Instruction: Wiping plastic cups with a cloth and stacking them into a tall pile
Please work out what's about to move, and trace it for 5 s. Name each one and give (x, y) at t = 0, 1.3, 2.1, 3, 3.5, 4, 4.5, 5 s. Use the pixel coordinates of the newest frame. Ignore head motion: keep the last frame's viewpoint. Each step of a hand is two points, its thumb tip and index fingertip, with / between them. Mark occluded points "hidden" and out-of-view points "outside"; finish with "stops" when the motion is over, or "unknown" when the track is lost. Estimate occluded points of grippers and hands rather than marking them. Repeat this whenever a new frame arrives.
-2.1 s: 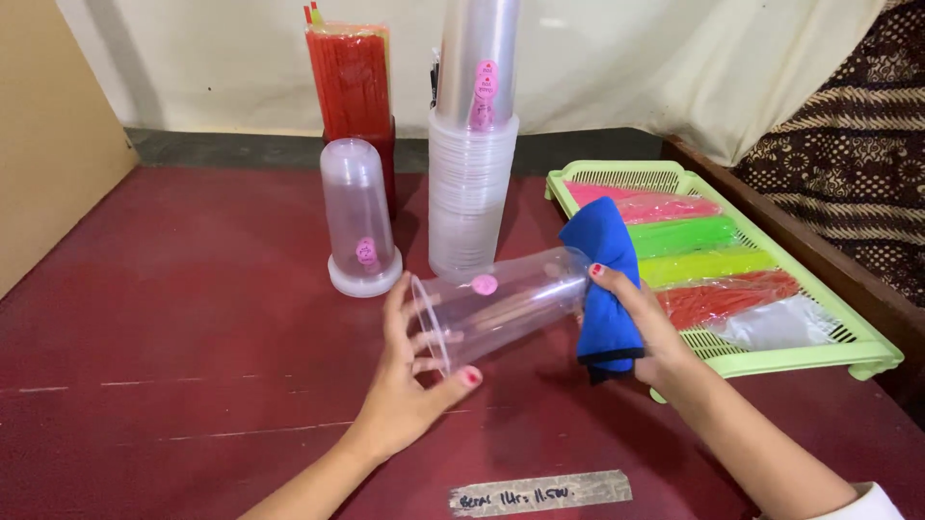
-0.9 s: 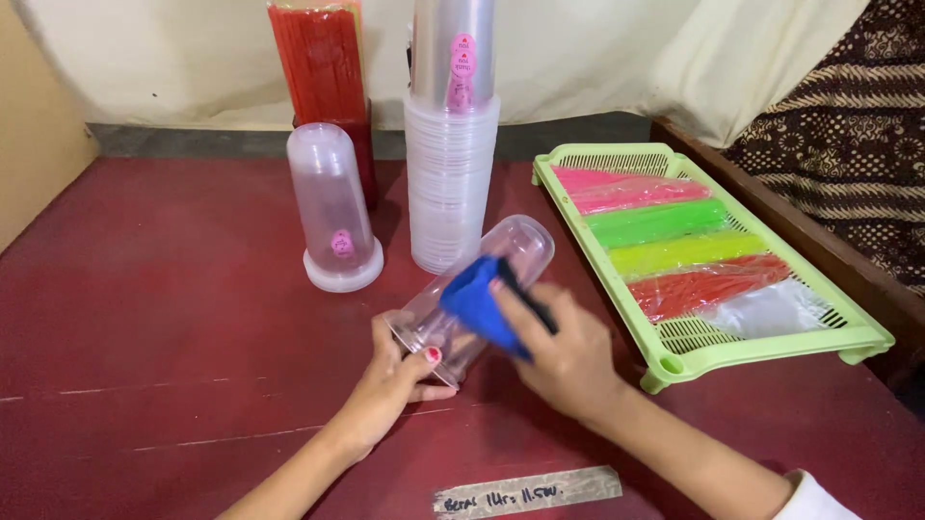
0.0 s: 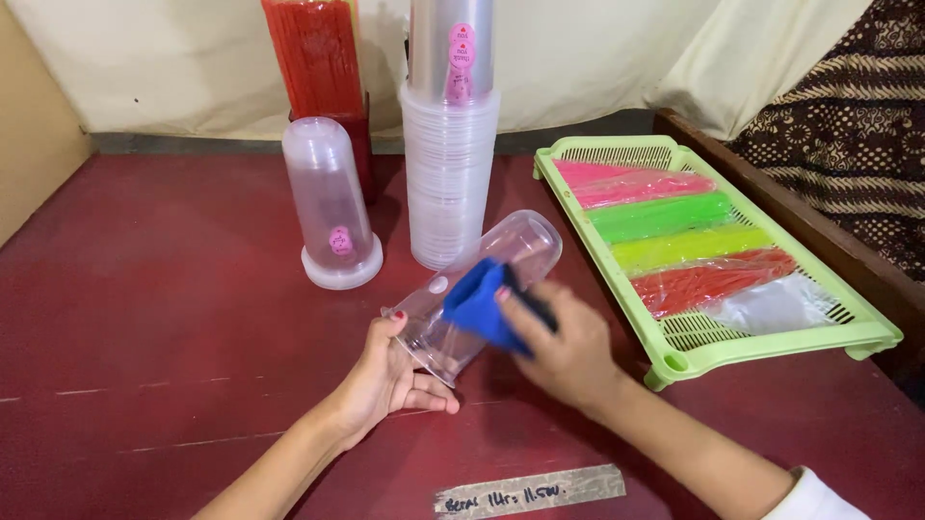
clear plastic cup with pink sticker: (476, 295) (474, 296) (448, 273) (511, 340) (514, 372) (504, 350) (480, 291) (430, 262)
blue cloth with black trim: (491, 305) (515, 314) (525, 336) (592, 282) (525, 325) (631, 302) (449, 385) (498, 362)
left hand: (395, 313)/(454, 346) (383, 298)/(441, 360) (363, 307)/(437, 308) (400, 325)/(462, 325) (415, 319)/(474, 352) (393, 320)/(445, 327) (405, 330)/(418, 316) (412, 337)/(399, 332)
right hand: (517, 335)/(504, 296) (529, 335)/(530, 308) (525, 312)/(520, 284) (608, 267)/(590, 262) (518, 319)/(498, 317) (641, 288)/(622, 253) (470, 412)/(442, 378) (507, 403)/(529, 363)

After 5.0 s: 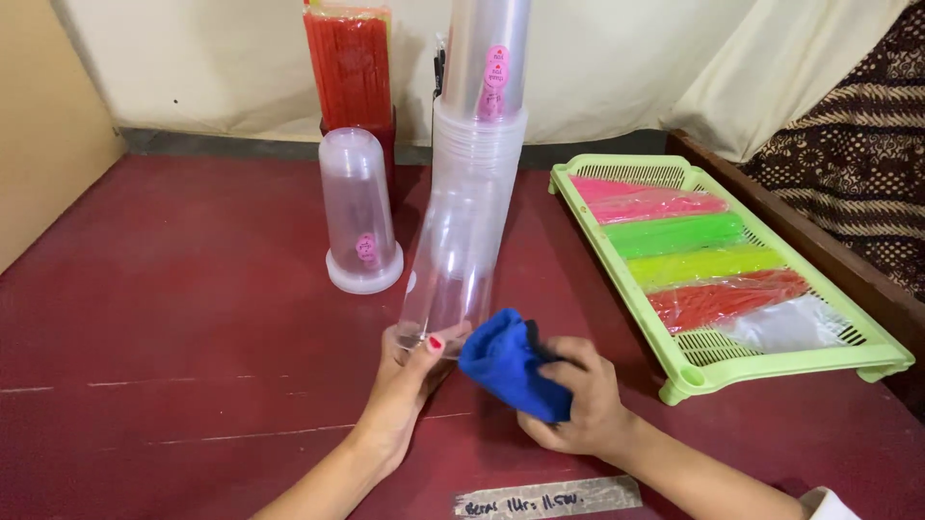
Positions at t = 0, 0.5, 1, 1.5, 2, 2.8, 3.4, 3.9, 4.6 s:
clear plastic cup with pink sticker: (452, 267) (441, 273) (424, 294) (445, 316) (482, 335) (498, 361) (490, 384) (499, 392) (478, 392)
blue cloth with black trim: (515, 367) (492, 379) (465, 343) (455, 339) (457, 325) (463, 338) (448, 365) (460, 377) (471, 398)
left hand: (435, 338)/(419, 334) (449, 350)/(447, 333) (475, 357)/(466, 330) (496, 395)/(485, 347) (500, 385)/(476, 336) (424, 305)/(423, 295) (437, 318)/(439, 327) (427, 322)/(450, 314) (403, 320)/(392, 294)
right hand: (522, 407)/(546, 368) (508, 397)/(514, 376) (491, 421)/(493, 344) (507, 387)/(497, 347) (500, 381)/(492, 345) (511, 368)/(479, 345) (486, 395)/(458, 379) (531, 436)/(467, 374) (550, 478)/(462, 371)

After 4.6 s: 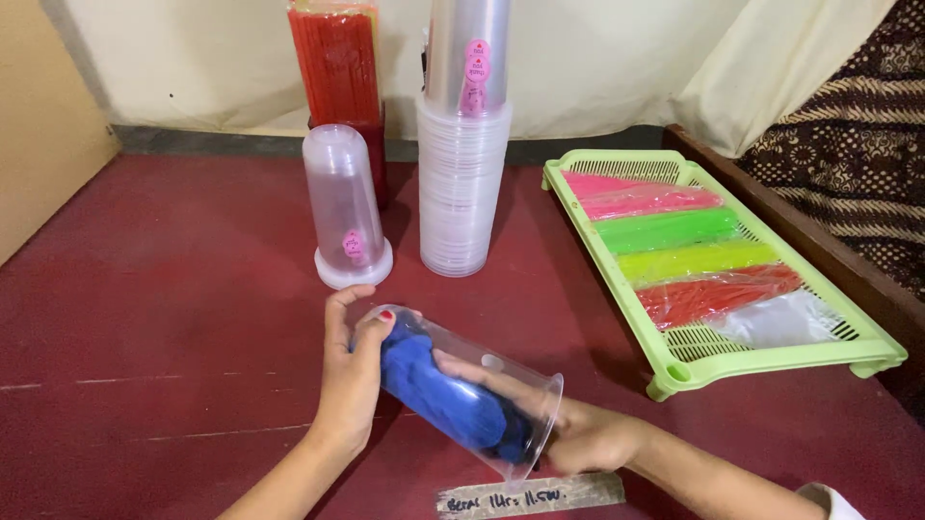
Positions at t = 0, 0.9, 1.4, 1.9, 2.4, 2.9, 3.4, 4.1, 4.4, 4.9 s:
clear plastic cup with pink sticker: (461, 390) (471, 390) (468, 405) (470, 408) (473, 391) (482, 415) stops
blue cloth with black trim: (451, 396) (431, 369) (433, 381) (429, 392) (429, 363) (447, 404) (448, 384) (440, 378) (442, 388) (466, 410)
left hand: (388, 318)/(378, 292) (411, 302)/(411, 324) (418, 334)/(424, 305) (417, 339)/(433, 313) (427, 325)/(427, 310) (410, 336)/(432, 306) (423, 330)/(443, 332) (437, 344)/(441, 317) (436, 348)/(440, 340) (428, 379)/(431, 323)
right hand: (528, 476)/(444, 369) (501, 465)/(433, 387) (502, 462)/(435, 384) (492, 433)/(443, 385) (468, 419)/(431, 374) (467, 451)/(440, 378) (492, 434)/(450, 393) (476, 421)/(438, 399) (504, 432)/(448, 375) (510, 411)/(450, 366)

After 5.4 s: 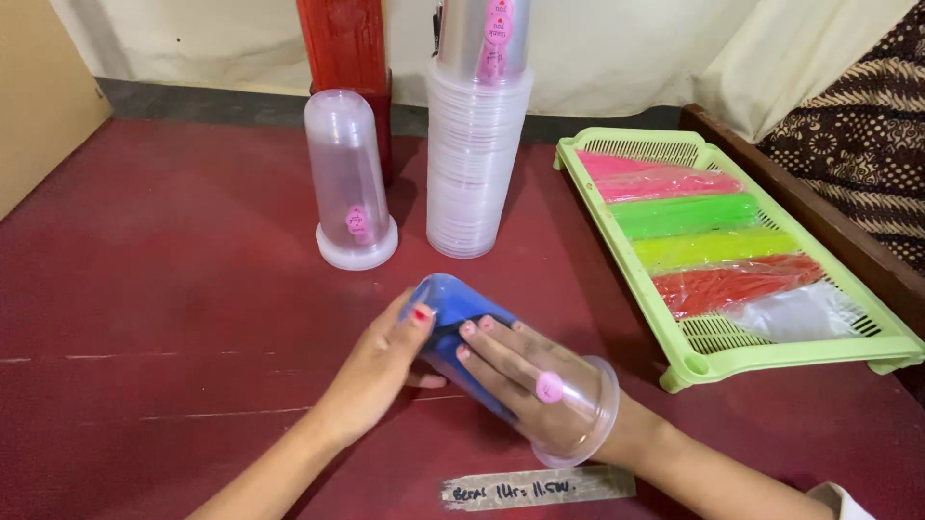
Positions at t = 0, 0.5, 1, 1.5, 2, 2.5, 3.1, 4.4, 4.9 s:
clear plastic cup with pink sticker: (509, 368) (514, 389) (515, 409) (478, 356) (431, 309) (446, 298) (371, 261) (450, 353) (440, 354)
blue cloth with black trim: (468, 341) (467, 355) (471, 382) (448, 341) (478, 337) (505, 367) (523, 357) (570, 345) (559, 369)
left hand: (417, 305)/(453, 291) (425, 332)/(467, 303) (428, 370)/(485, 323) (374, 308)/(424, 282) (326, 258)/(386, 247) (432, 330)/(404, 238) (379, 262)/(322, 206) (474, 398)/(464, 297) (474, 388)/(453, 287)
right hand: (501, 390)/(466, 353) (500, 420)/(473, 374) (534, 463)/(488, 395) (506, 403)/(483, 362) (489, 433)/(494, 344) (519, 374)/(497, 331) (553, 344)/(517, 319) (578, 292)/(555, 285) (593, 360)/(520, 313)

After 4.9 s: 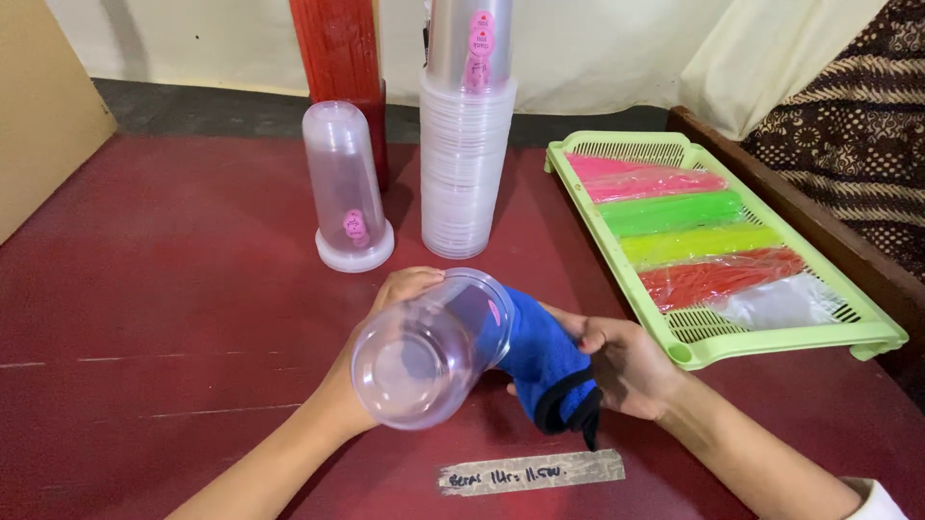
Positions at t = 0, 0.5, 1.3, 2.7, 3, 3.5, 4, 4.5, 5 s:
clear plastic cup with pink sticker: (431, 348) (427, 354) (468, 443) (457, 431) (460, 461) (462, 442) (437, 449) (468, 464) (495, 451)
blue cloth with black trim: (546, 361) (526, 375) (510, 387) (513, 394) (510, 415) (512, 403) (496, 414) (514, 427) (533, 407)
left hand: (464, 380)/(442, 284) (472, 391)/(454, 286) (469, 337)/(448, 374) (424, 326)/(425, 321) (478, 359)/(441, 392) (446, 343)/(438, 383) (433, 325)/(416, 375) (466, 356)/(435, 399) (453, 348)/(471, 376)
right hand: (577, 351)/(509, 309) (521, 358)/(499, 322) (510, 364)/(526, 387) (516, 363)/(494, 367) (500, 386)/(504, 399) (512, 377)/(505, 387) (500, 379)/(475, 386) (497, 385)/(522, 407) (513, 364)/(516, 377)

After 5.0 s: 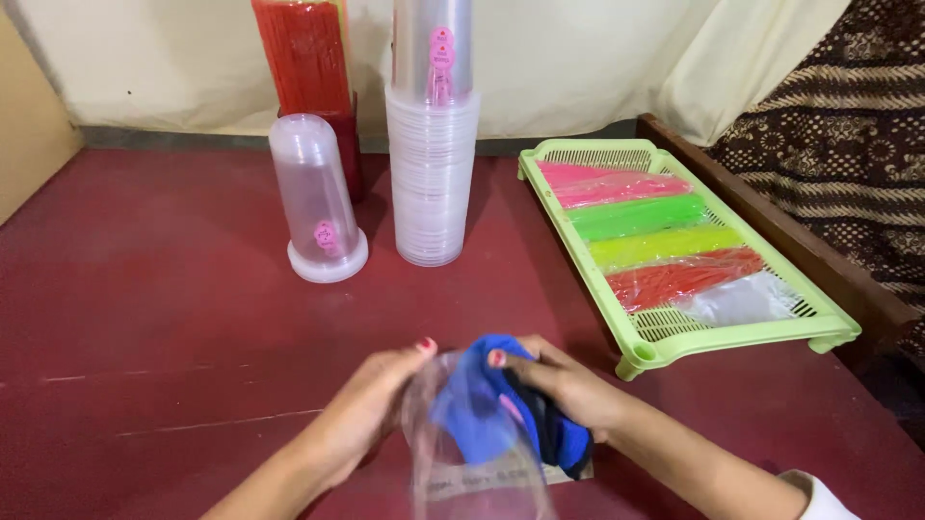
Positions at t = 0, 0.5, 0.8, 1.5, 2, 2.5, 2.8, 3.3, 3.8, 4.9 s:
clear plastic cup with pink sticker: (474, 451) (419, 433) (451, 457) (469, 316) (465, 315) (465, 307) (452, 328) (477, 333) (469, 313) (437, 269)
blue cloth with black trim: (512, 406) (490, 405) (500, 414) (529, 373) (514, 385) (517, 381) (519, 391) (522, 402) (508, 393) (601, 276)
left hand: (431, 350)/(450, 378) (394, 330)/(399, 334) (446, 354)/(457, 376) (411, 390)/(432, 294) (486, 420)/(431, 296) (468, 434)/(438, 293) (459, 459)/(449, 305) (464, 466)/(464, 320) (473, 430)/(436, 294) (416, 385)/(371, 247)
right hand: (491, 365)/(495, 377) (491, 355)/(478, 364) (488, 362)/(484, 370) (518, 320)/(487, 330) (505, 331)/(462, 345) (517, 329)/(501, 365) (511, 344)/(494, 366) (502, 349)/(473, 361) (510, 333)/(482, 354) (625, 255)/(601, 254)

